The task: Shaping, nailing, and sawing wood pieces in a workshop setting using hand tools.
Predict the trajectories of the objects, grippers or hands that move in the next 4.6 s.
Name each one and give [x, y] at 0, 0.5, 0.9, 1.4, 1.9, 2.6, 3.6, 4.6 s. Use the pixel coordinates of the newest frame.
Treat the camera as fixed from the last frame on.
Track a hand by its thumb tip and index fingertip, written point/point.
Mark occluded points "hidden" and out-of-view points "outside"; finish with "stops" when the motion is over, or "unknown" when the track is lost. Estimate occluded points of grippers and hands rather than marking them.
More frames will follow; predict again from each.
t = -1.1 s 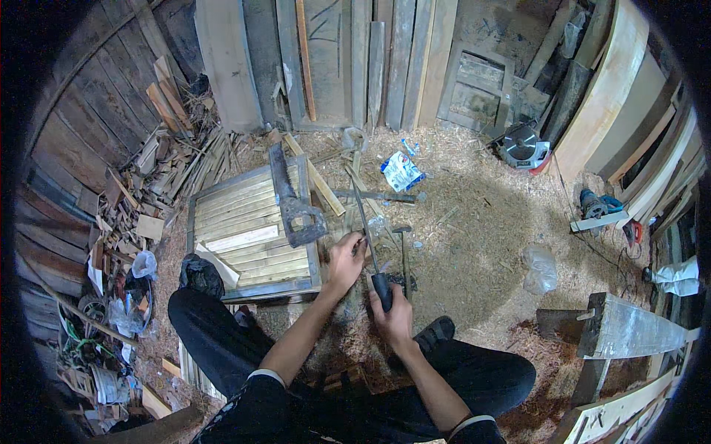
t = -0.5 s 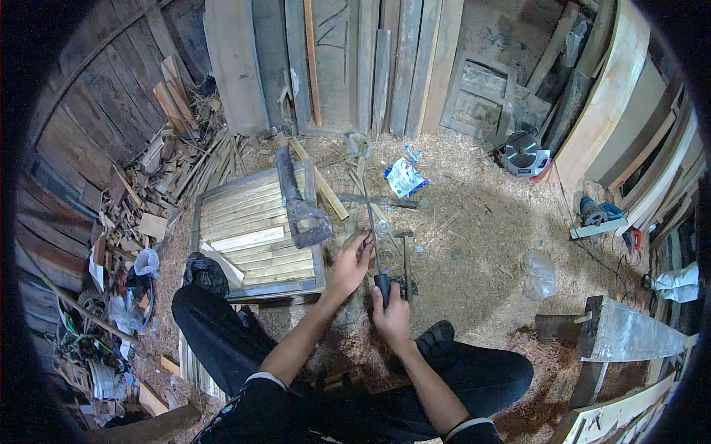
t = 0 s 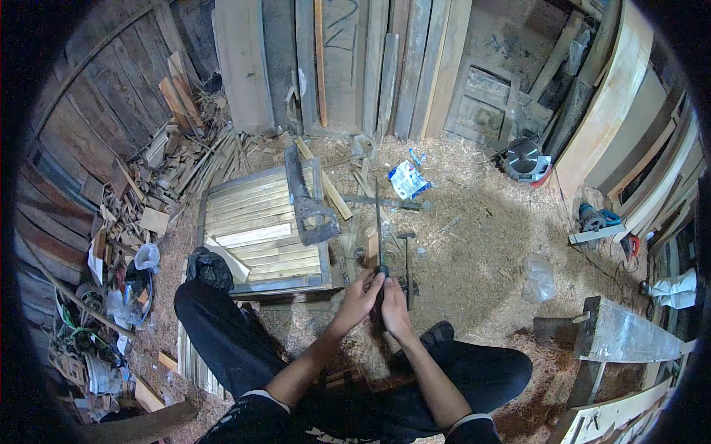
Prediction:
hammer with wooden handle: [408, 259] [408, 259] [411, 255] [411, 256] [426, 210] [391, 200] [400, 194] [392, 207]
left hand: [381, 277]/[380, 274] [375, 268]/[374, 271] [370, 269]/[369, 270] [374, 269]/[371, 266] [368, 275]/[361, 271] [364, 276]/[358, 273] [373, 278]/[364, 273] [377, 273]/[365, 272]
right hand: [388, 279]/[381, 278] [387, 283]/[386, 280] [415, 272]/[419, 268] [406, 279]/[416, 274] [429, 244]/[435, 242] [365, 240]/[380, 222] [417, 233]/[422, 231] [407, 228]/[413, 226]

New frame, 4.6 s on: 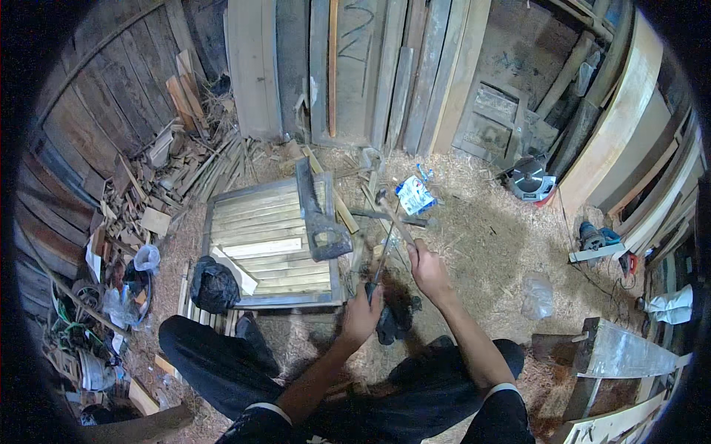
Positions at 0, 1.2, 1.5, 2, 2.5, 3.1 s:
machete with black handle: [383, 253] [383, 261] [376, 311] [371, 275] [374, 260] [390, 251]
hammer with wooden handle: [398, 224] [400, 241] [439, 217] [396, 239] [348, 244] [380, 224]
short brown wood piece: [378, 259] [377, 267] [367, 307] [351, 294] [345, 287] [374, 266]
left hand: [381, 289]/[368, 287] [377, 293]/[361, 286] [364, 343]/[355, 349] [364, 306]/[350, 300] [363, 312]/[343, 295] [380, 291]/[366, 266]
right hand: [413, 246]/[418, 244] [414, 263]/[421, 263] [440, 263]/[447, 266] [385, 280]/[396, 274] [341, 291]/[350, 275] [374, 268]/[382, 261]

